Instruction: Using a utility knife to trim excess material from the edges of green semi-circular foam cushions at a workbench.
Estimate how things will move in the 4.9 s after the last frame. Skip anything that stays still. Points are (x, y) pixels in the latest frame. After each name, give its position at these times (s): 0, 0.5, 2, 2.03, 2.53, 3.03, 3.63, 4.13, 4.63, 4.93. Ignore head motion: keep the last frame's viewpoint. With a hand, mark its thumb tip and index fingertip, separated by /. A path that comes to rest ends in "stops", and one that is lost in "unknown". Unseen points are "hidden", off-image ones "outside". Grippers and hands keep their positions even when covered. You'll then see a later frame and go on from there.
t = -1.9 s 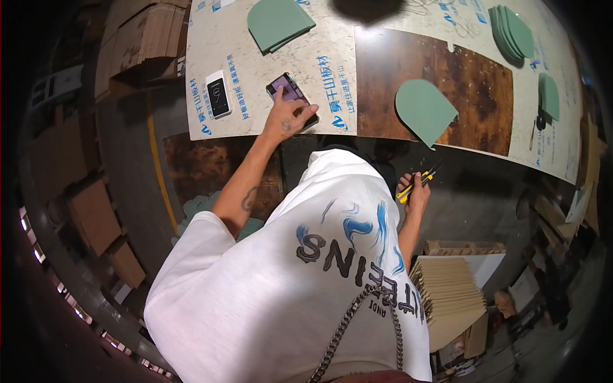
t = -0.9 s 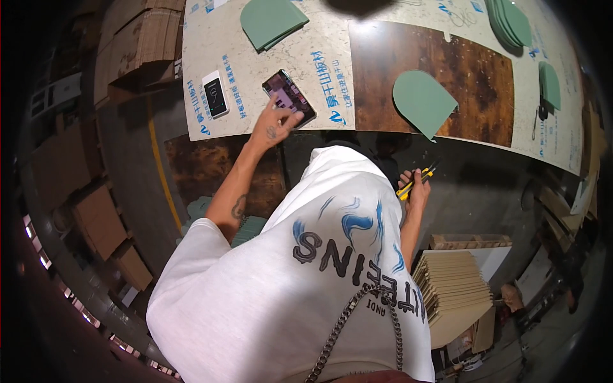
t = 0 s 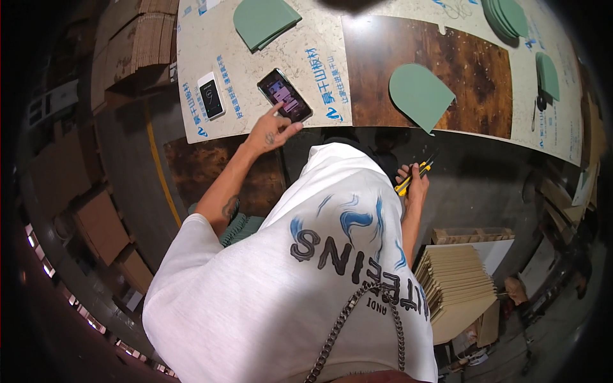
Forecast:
left hand: (301, 125)/(286, 134) (316, 145)/(295, 149) (338, 125)/(323, 129) (337, 126)/(321, 131) (332, 128)/(311, 137) (338, 127)/(311, 135) (342, 117)/(316, 125) (338, 114)/(312, 125) (332, 111)/(306, 125) (332, 111)/(306, 122)

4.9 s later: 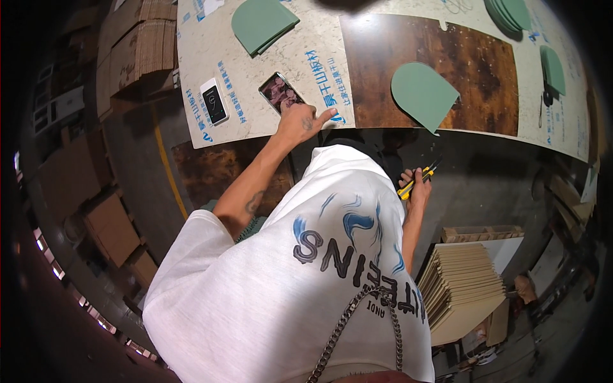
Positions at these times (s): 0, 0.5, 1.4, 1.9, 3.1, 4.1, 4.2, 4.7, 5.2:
yellow and black utility knife: (418, 181) (417, 182) (419, 183) (419, 184) (410, 168) (424, 160) (437, 167) (431, 178) (395, 168)
green semi-circular foam cushion: (424, 96) (424, 96) (424, 96) (424, 96) (418, 111) (416, 115) (419, 126) (427, 103) (405, 117)
left hand: (335, 114)/(309, 125) (330, 108)/(305, 120) (340, 119)/(315, 132) (350, 121)/(324, 130) (440, 122)/(445, 97) (439, 119)/(439, 94) (434, 116)/(422, 98) (413, 120)/(427, 112) (429, 117)/(437, 98)
right hand: (418, 168)/(414, 170) (418, 169)/(413, 171) (419, 170)/(414, 171) (420, 171)/(415, 172) (407, 166)/(407, 170) (429, 150)/(430, 149) (440, 153)/(441, 152) (436, 166)/(431, 166) (395, 164)/(393, 171)

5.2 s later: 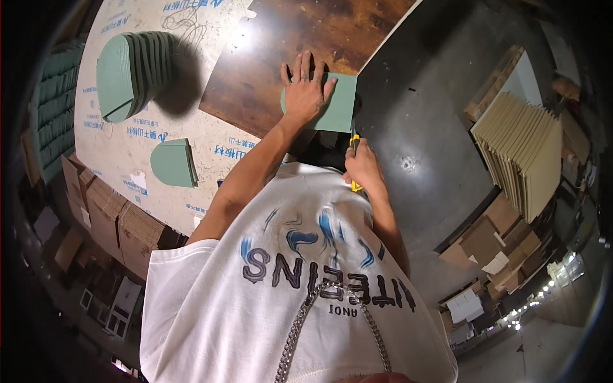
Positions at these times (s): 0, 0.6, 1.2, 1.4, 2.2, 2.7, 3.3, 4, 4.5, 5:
yellow and black utility knife: (354, 148) (342, 152) (387, 88) (410, 55) (393, 26) (384, 38) (386, 54) (378, 67) (377, 63) (361, 47)
green semi-circular foam cushion: (321, 102) (322, 106) (338, 93) (344, 62) (334, 44) (315, 37) (312, 37) (317, 39) (319, 42) (320, 45)
left hand: (334, 82)/(321, 61) (335, 85)/(319, 71) (333, 72)/(326, 63) (316, 62)/(309, 50) (307, 68)/(304, 52) (307, 77)/(298, 62) (304, 20)/(278, 15) (298, 22)/(278, 15) (295, 23)/(274, 16) (295, 26)/(270, 21)
right hand: (350, 148)/(357, 151) (338, 156)/(344, 156) (370, 89)/(375, 86) (391, 50)/(391, 47) (373, 24)/(368, 20) (368, 33)/(360, 31) (385, 64)/(381, 54) (379, 74)/(372, 60) (383, 74)/(380, 60) (368, 55)/(364, 41)

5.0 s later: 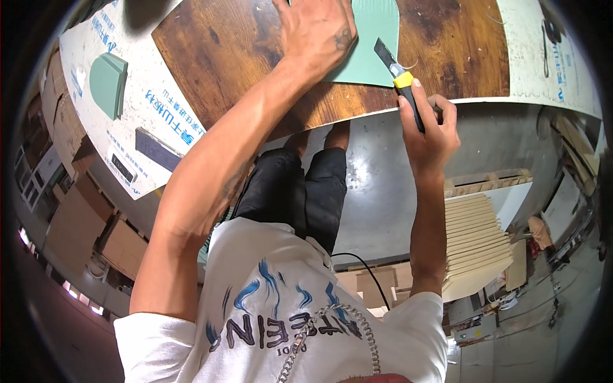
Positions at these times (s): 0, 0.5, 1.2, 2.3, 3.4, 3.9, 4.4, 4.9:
yellow and black utility knife: (403, 83) (417, 59) (428, 29) (430, 34) outside (488, 145) (424, 49) (394, 71)
green semi-circular foam cushion: (357, 40) (351, 33) (342, 15) (333, 3) outside (416, 82) (290, 43) (285, 31)
left hand: outside outside outside outside outside (404, 107)/(362, 60) (252, 27)/(232, 13) (275, 7)/outside
right hand: (401, 99)/(414, 82) (418, 74)/(429, 53) (431, 47)/(437, 26) (438, 47)/(440, 24) (433, 10)/(448, 5) (454, 127)/(454, 134) (396, 60)/(408, 47) (373, 85)/(378, 72)

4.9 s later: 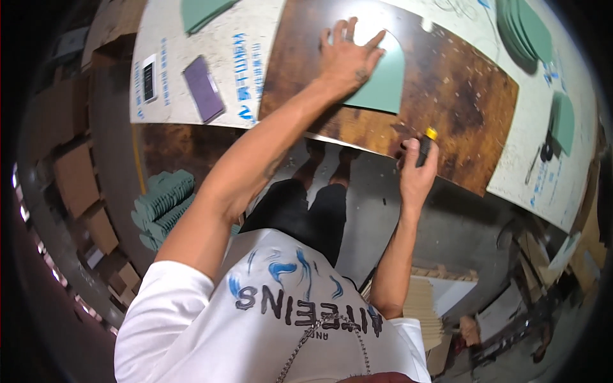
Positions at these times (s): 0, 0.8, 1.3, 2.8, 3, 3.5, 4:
yellow and black utility knife: (428, 140) (410, 142) (411, 119) (424, 101) (424, 118) (442, 82) (459, 113)
left hand: (381, 52)/(382, 31) (366, 44)/(361, 25) (366, 42)/(350, 22) (390, 51)/(397, 38) (378, 40)/(381, 28) (390, 57)/(395, 39) (407, 122)/(408, 84)
right hand: (411, 141)/(415, 136) (408, 155)/(419, 138) (412, 130)/(421, 113) (426, 115)/(434, 99) (424, 131)/(433, 115) (443, 95)/(452, 81) (452, 120)/(469, 114)

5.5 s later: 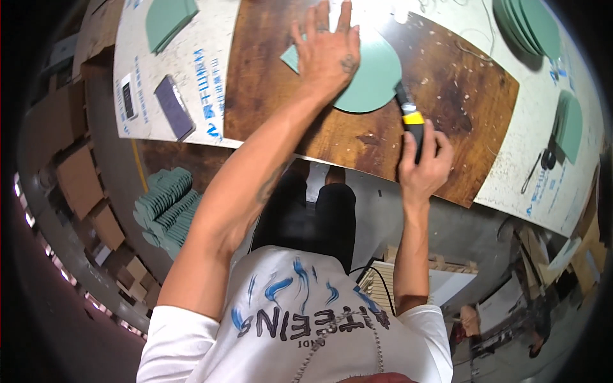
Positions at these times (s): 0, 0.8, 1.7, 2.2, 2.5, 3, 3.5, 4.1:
yellow and black utility knife: (412, 120) (393, 121) (410, 110) (412, 78) (415, 74) (408, 58) (387, 32) (432, 73)
green semi-circular foam cushion: (347, 65) (351, 67) (351, 69) (349, 64) (351, 64) (349, 67) (352, 67) (358, 73)
left hand: (357, 30)/(345, 5) (356, 31)/(353, 6) (351, 34)/(331, 8) (348, 34)/(326, 13) (345, 33)/(326, 26) (345, 34)/(329, 25) (347, 35)/(328, 26) (375, 45)/(375, 20)
right hand: (409, 135)/(430, 121) (388, 137)/(405, 120) (410, 126)/(422, 105) (415, 97)/(422, 74) (421, 93)/(424, 68) (416, 74)/(412, 48) (394, 46)/(388, 23) (415, 82)/(433, 82)

